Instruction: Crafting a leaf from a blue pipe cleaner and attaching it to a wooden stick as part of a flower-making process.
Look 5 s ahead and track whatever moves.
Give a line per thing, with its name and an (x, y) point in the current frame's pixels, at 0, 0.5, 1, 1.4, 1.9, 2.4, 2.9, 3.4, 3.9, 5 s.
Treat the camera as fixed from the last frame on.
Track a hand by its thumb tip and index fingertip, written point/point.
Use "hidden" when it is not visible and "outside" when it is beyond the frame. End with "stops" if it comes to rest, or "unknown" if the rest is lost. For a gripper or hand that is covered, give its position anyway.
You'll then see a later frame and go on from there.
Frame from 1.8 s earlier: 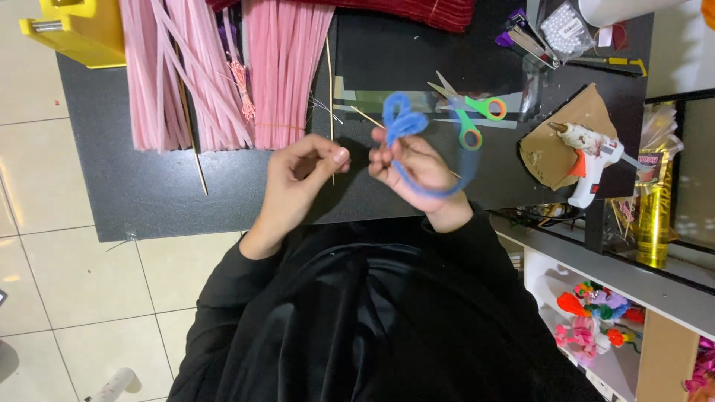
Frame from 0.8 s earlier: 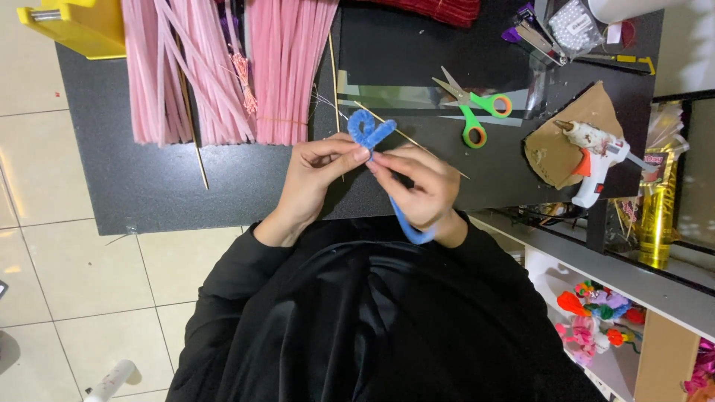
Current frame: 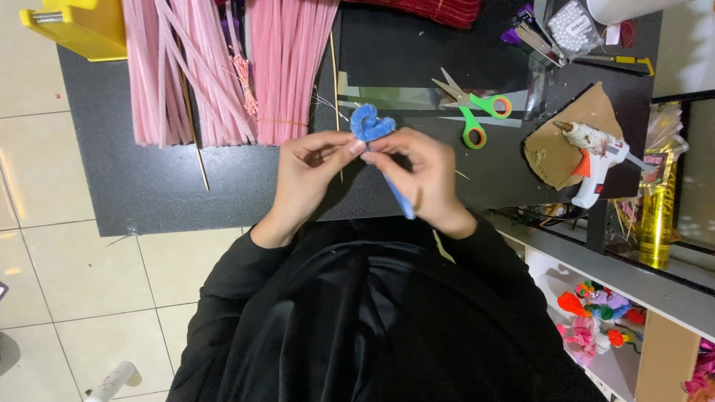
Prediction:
blue pipe cleaner with looped end: (366, 141) (311, 110) (340, 127) (380, 152) (379, 154) (386, 165) (380, 163) (379, 157) (375, 155) (382, 159)
left hand: (364, 146)/(361, 134) (305, 110)/(309, 101) (340, 131)/(337, 118) (378, 154)/(376, 136) (376, 163)/(376, 148) (373, 163)/(381, 158) (367, 159)/(373, 158) (380, 162)/(378, 154) (373, 154)/(372, 150) (383, 170)/(384, 158)
right hand: (369, 151)/(367, 146) (367, 236)/(360, 228) (360, 212)/(360, 211) (375, 170)/(394, 98) (382, 162)/(387, 136) (380, 178)/(378, 157) (386, 169)/(384, 149) (389, 153)/(380, 150) (380, 162)/(381, 145) (386, 166)/(389, 141)

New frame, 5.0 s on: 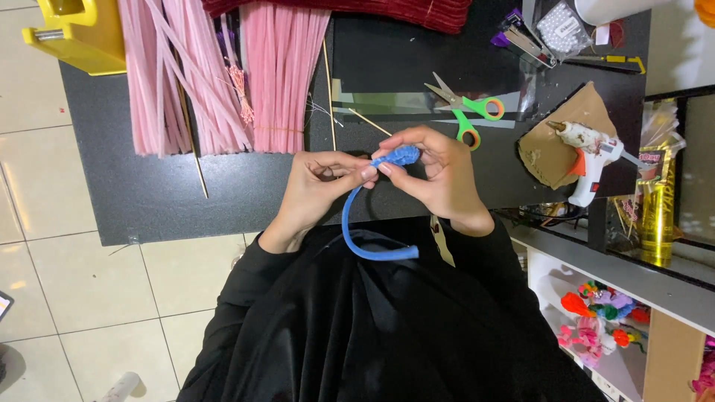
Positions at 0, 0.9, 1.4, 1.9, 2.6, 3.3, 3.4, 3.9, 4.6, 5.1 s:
blue pipe cleaner with looped end: (374, 164) (364, 147) (393, 156) outside outside outside outside outside outside (560, 132)
left hand: (376, 175)/(376, 163) (361, 153)/(367, 141) (370, 164)/(389, 170) (357, 195)/(375, 203) (355, 193)/(374, 201) (357, 193)/(376, 201) (357, 193)/(376, 201) (357, 192)/(376, 200) (356, 192)/(375, 200) (362, 179)/(375, 171)
right hand: (378, 170)/(381, 146) (412, 155)/(440, 87) (387, 160)/(386, 146) outside outside outside outside outside outside (604, 131)/(585, 146)

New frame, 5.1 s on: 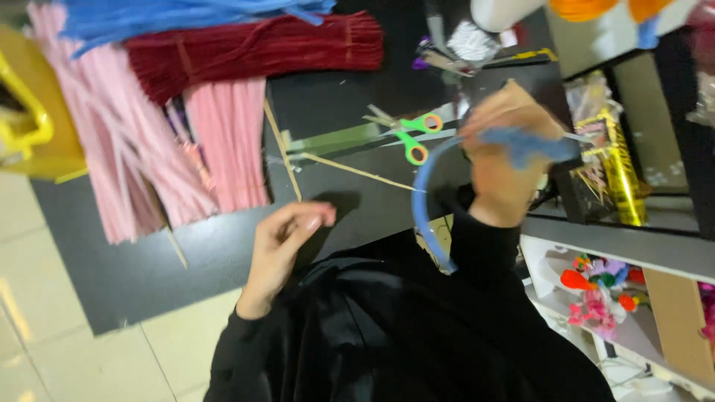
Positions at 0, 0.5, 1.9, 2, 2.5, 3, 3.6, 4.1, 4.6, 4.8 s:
blue pipe cleaner with looped end: (475, 137) (258, 141) (257, 137) (261, 134) (289, 145) (297, 153) (275, 146) (313, 163) (283, 154) (264, 143)
thin wooden stick: (360, 172) (360, 172) (354, 200) (355, 198) (358, 205) (354, 211) (352, 214) (360, 218) (358, 202) (353, 192)
left hand: (318, 219)/(329, 209) (273, 187)/(269, 170) (280, 190)/(274, 170) (297, 193)/(290, 175) (307, 190)/(300, 180) (311, 194)/(304, 184) (305, 198)/(297, 181) (317, 204)/(313, 186) (313, 193)/(297, 169) (318, 194)/(297, 167)
right hand: (509, 129)/(500, 144) (323, 164)/(327, 156) (320, 200)/(311, 204) (321, 195)/(312, 198) (323, 194)/(314, 199) (322, 202)/(321, 192) (326, 214)/(318, 209) (352, 179)/(338, 167) (335, 200)/(329, 189) (330, 187)/(327, 179)

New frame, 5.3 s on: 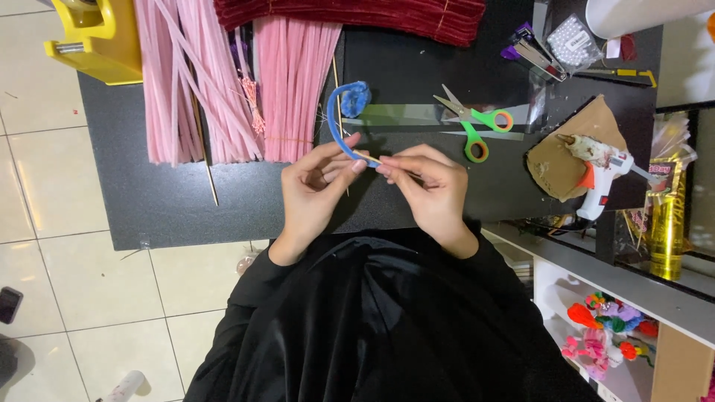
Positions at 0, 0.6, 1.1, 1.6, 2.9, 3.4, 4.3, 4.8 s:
blue pipe cleaner with looped end: (333, 100) (353, 107) (316, 128) (327, 116) hidden hidden (390, 119) (306, 146)
thin wooden stick: (402, 175) (407, 191) (406, 206) (413, 211) hidden hidden (437, 191) (404, 207)
left hand: (364, 163)/(357, 136) (364, 164)/(354, 139) (380, 163)/(366, 142) (382, 153)/(380, 134) (405, 214)/(418, 216) (403, 210)/(417, 215) (380, 166)/(388, 136) (347, 134)/(358, 127)
right hand: (381, 166)/(380, 157) (380, 170)/(378, 174) (384, 178)/(381, 176) (392, 180)/(390, 174) unknown

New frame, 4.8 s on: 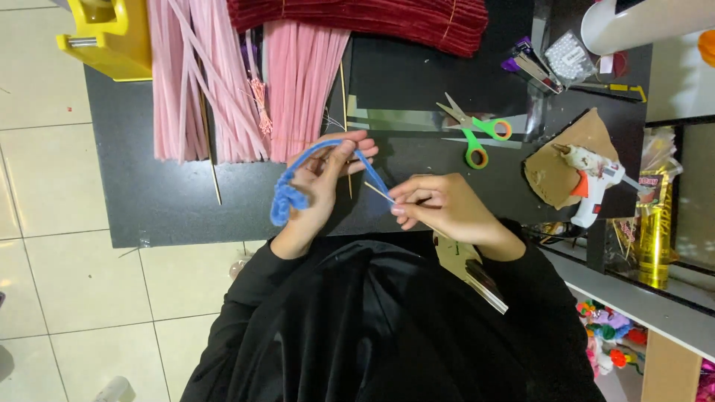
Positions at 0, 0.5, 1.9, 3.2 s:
blue pipe cleaner with looped end: (311, 152) (320, 156) (327, 163) (385, 175)
thin wooden stick: (407, 212) (405, 200) (395, 194) hidden
left hand: (351, 141)/(362, 134) (372, 157)/(378, 136) (379, 167)/(392, 153) (375, 159)/(363, 141)
right hand: (396, 212)/(390, 201) (397, 186)/(399, 174) (394, 174)/(370, 171) (391, 178)/(379, 191)

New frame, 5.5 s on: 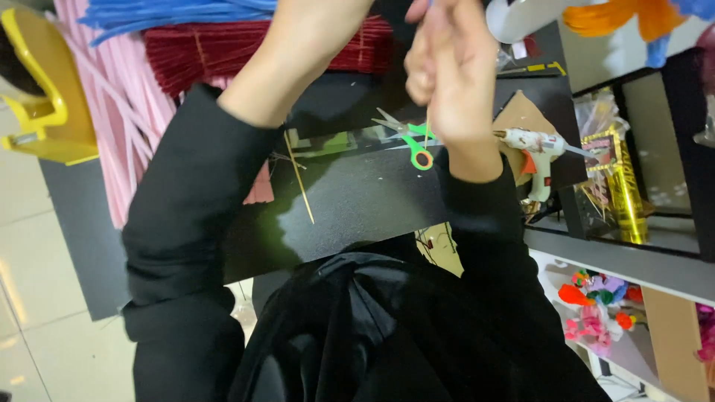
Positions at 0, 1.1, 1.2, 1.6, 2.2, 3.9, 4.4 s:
blue pipe cleaner with looped end: hidden (259, 151) (237, 158) (263, 131) (278, 147) (120, 172) (223, 163)
thin wooden stick: (427, 128) hidden hidden hidden (307, 217) (229, 228) (258, 228)
left hand: outside (266, 175)/(254, 167) (264, 172)/(257, 164) (267, 165)/(261, 155) (273, 167)/(265, 158) (156, 203)/(150, 199) (218, 199)/(206, 188)
right hand: (437, 13)/(414, 22) (294, 187)/(276, 192) (296, 188)/(278, 194) (296, 185)/(279, 195) (277, 189)/(277, 205) unknown

